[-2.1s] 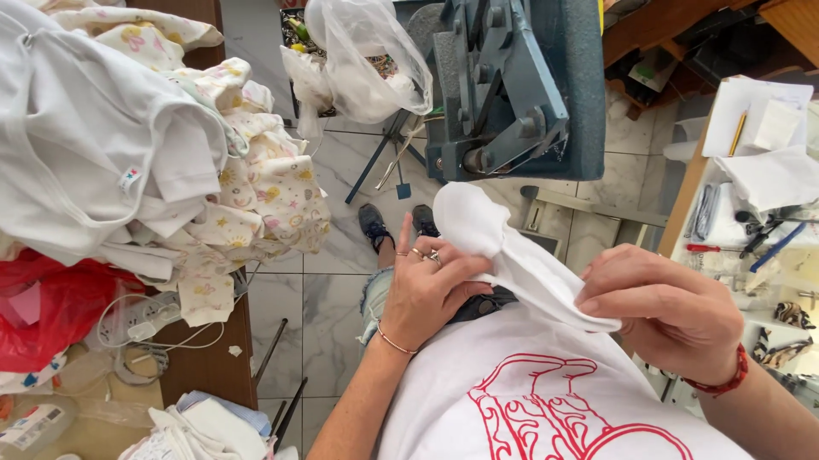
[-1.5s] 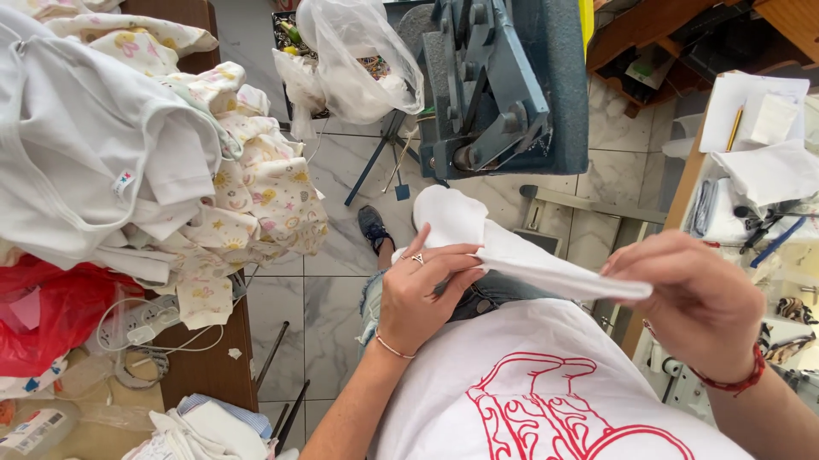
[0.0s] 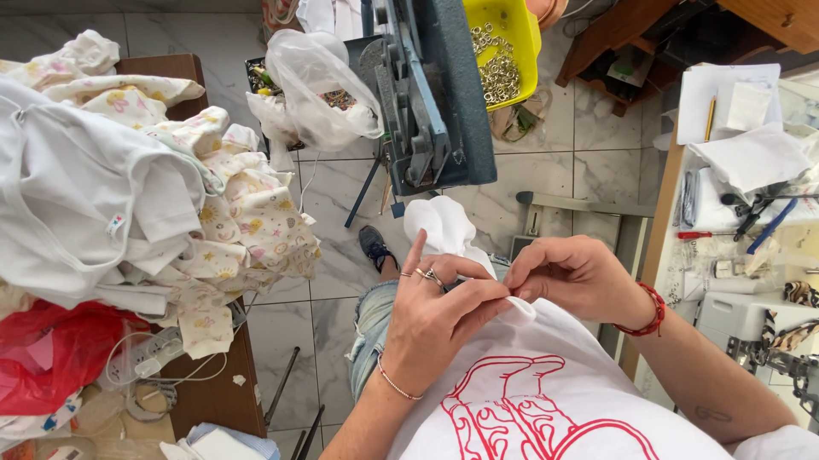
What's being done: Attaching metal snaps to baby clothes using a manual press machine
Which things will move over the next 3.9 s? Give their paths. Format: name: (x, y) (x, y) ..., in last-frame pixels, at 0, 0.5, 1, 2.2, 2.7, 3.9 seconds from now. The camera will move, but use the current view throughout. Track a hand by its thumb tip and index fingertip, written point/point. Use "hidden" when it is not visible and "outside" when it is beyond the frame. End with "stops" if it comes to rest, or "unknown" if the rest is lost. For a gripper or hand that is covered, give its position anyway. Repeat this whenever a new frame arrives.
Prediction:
white baby garment: (448, 236) (433, 232) (419, 217) (351, 170) (417, 203) (399, 216)
left hand: (505, 298)/(502, 289) (490, 287)/(468, 272) (417, 221)/(418, 225) (391, 184)/(390, 186) (392, 189)/(392, 189) (447, 235)/(446, 240)
right hand: (517, 289)/(516, 287) (487, 280)/(474, 278) (456, 199)/(447, 200) (451, 179)/(436, 161) (449, 176)/(449, 148) (462, 25)/(460, 35)

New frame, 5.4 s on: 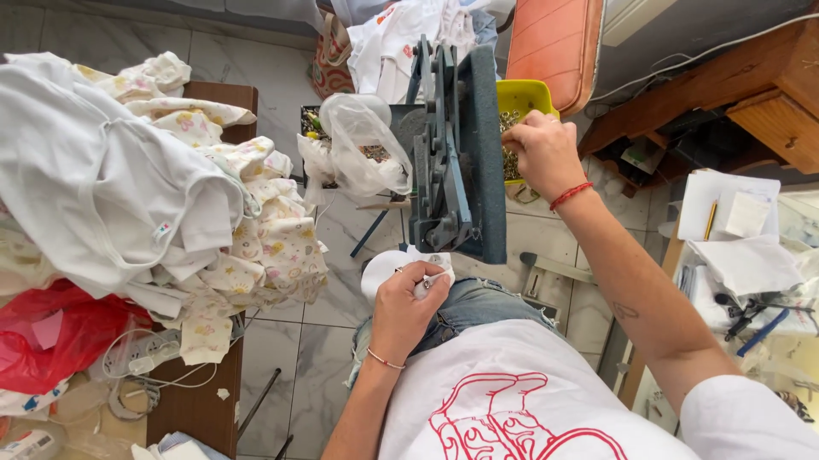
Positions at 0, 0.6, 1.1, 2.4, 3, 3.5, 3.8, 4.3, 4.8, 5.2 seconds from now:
white baby garment: (403, 267) (393, 270) (382, 276) (377, 243) (358, 219) (343, 243) (371, 249) (281, 374) outside (65, 256)
left hand: (442, 278)/(442, 281) (439, 281)/(439, 280) (421, 272)/(424, 269) (405, 236)/(407, 238) (403, 233)/(405, 235) (402, 231)/(404, 231) (387, 281)/(386, 246) (246, 371)/(241, 368) outside (65, 309)/(63, 300)
right hand: (507, 144)/(508, 144) (513, 152)/(506, 153) (438, 225)/(430, 220) (461, 231)/(458, 220) (450, 232)/(448, 222) (412, 223)/(414, 212) (432, 257)/(429, 239) (311, 411)/(295, 443) (172, 390)/(157, 400) (166, 173)/(151, 154)

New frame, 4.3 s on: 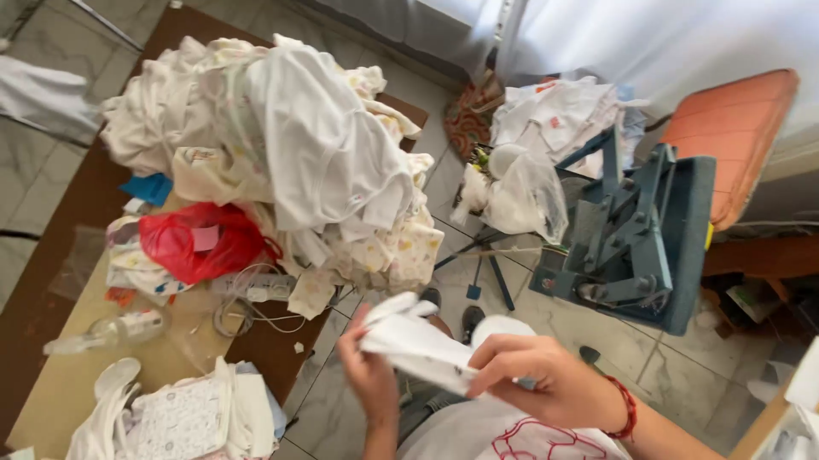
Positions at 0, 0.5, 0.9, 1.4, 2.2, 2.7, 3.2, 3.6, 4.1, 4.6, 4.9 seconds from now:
white baby garment: (429, 345) (235, 197) (305, 193) (330, 183) (292, 148) (319, 158) (316, 151) (305, 155) (294, 155) (284, 155) (297, 165)
left hand: (378, 333)/(372, 329) (304, 163)/(315, 177) (285, 230)/(292, 223) (231, 198)/(225, 204) (264, 150)/(297, 153) (297, 188)/(281, 189) (281, 148)/(272, 141) (294, 114)/(270, 103) (268, 220)/(261, 211) (273, 205)/(261, 209) (297, 212)/(267, 210)
right hand: (485, 379)/(470, 397) (372, 319)/(362, 321) (393, 161)/(389, 144) (419, 131)/(423, 134) (374, 192)/(368, 193) (392, 188)/(396, 181) (388, 193)/(388, 189) (382, 190)/(396, 160) (277, 208)/(279, 191) (276, 226)/(265, 211) (366, 182)/(388, 168)

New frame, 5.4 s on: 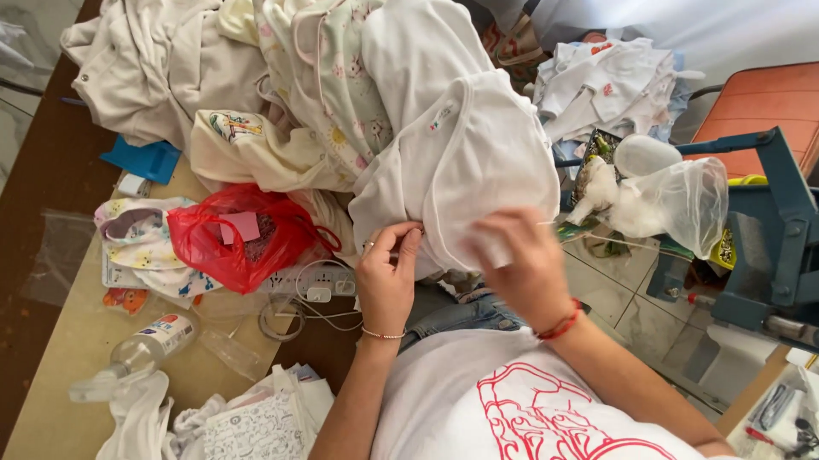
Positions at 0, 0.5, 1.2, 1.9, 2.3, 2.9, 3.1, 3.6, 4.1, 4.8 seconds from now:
white baby garment: (463, 172) (461, 173) (458, 171) (505, 197) (702, 393) (674, 368) (686, 357) (686, 331) (687, 332) (692, 333)
left hand: (414, 231)/(417, 229) (415, 242)/(400, 240) (408, 244)/(411, 248) (468, 270)/(459, 276) (761, 459)/(616, 310) (666, 395)/(645, 385) (672, 373)/(652, 365) (679, 351)/(658, 336) (678, 347)/(662, 335) (684, 351)/(671, 338)
right hand: (473, 239)/(471, 226) (430, 239)/(434, 225) (429, 241)/(420, 234) (528, 300)/(538, 275) (762, 378)/(771, 379) (771, 225)/(771, 238) (788, 224)/(795, 234) (776, 239)/(771, 246) (725, 326)/(743, 335) (796, 248)/(800, 254)

